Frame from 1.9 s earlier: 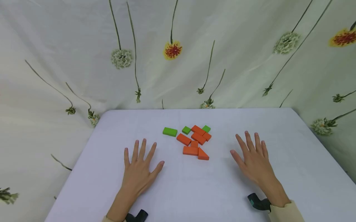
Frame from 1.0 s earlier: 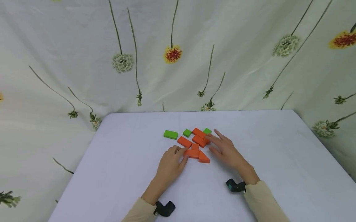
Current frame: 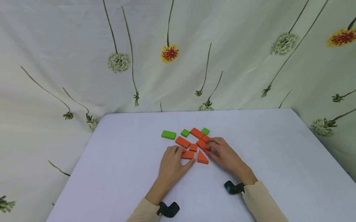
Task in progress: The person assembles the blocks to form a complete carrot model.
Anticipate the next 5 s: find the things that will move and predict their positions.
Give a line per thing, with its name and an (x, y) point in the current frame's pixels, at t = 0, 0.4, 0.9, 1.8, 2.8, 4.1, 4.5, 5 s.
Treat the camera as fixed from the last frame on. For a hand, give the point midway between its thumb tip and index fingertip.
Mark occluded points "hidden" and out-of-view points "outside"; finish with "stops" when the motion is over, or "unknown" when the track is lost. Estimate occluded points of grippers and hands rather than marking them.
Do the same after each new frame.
orange rectangular block: (187, 155) (186, 156) (186, 155) (185, 154) (191, 166) (190, 162) (191, 160) (189, 159)
orange rectangular block: (203, 146) (207, 149) (210, 149) (211, 150) (211, 166) (200, 162) (200, 160) (197, 159)
left hand: (182, 156) (179, 155) (179, 154) (178, 153) (185, 166) (183, 162) (183, 160) (182, 159)
right hand: (199, 151) (201, 154) (201, 150) (203, 150) (202, 166) (191, 160) stops

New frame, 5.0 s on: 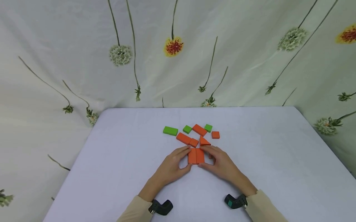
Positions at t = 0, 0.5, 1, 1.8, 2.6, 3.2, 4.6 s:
orange rectangular block: (184, 138) (184, 138) (184, 138) (183, 139) (190, 139) (199, 140) (210, 155)
right hand: (192, 156) (192, 155) (191, 149) (182, 140) (188, 142) (196, 142) (202, 159)

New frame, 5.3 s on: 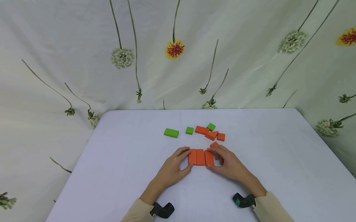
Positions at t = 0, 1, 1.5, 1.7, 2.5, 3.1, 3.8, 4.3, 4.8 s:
small orange square block: (214, 145) hidden hidden hidden (218, 148) (206, 155) (198, 166) stops
right hand: (200, 158) (198, 156) (198, 156) (201, 152) (210, 147) (199, 156) (192, 167) stops

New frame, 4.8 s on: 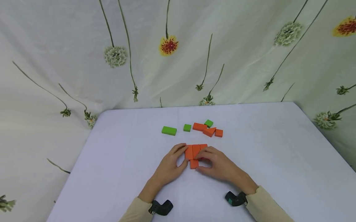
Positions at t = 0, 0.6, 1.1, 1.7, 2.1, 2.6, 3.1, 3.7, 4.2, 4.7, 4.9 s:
small orange square block: (219, 133) (219, 133) (219, 133) (219, 136) (218, 139) (214, 141) (206, 154) (204, 163) stops
right hand: (189, 165) (205, 141) (213, 135) (214, 138) (213, 138) (209, 141) (201, 154) (198, 163) (196, 165) (192, 164) (189, 164)

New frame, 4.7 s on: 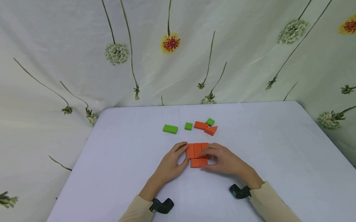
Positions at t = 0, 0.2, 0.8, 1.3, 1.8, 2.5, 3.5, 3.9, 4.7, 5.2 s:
orange rectangular block: (201, 125) (201, 125) (201, 125) (201, 125) (201, 125) (201, 125) (200, 126) (199, 126) (204, 132) (207, 143)
right hand: (194, 163) (190, 162) (192, 163) (193, 162) (195, 156) (199, 128) (198, 127) (196, 126) (201, 133) (204, 144)

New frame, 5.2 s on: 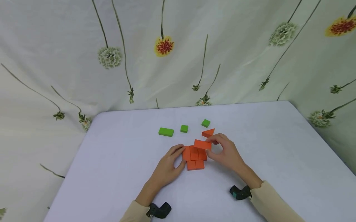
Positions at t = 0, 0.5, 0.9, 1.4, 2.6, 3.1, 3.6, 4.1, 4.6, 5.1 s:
orange rectangular block: (202, 145) (200, 155) (199, 164) (196, 173) stops
right hand: (199, 146) (197, 156) (195, 164) (193, 172) (193, 174) (193, 173) (195, 161) (201, 141) (202, 132) (201, 135)

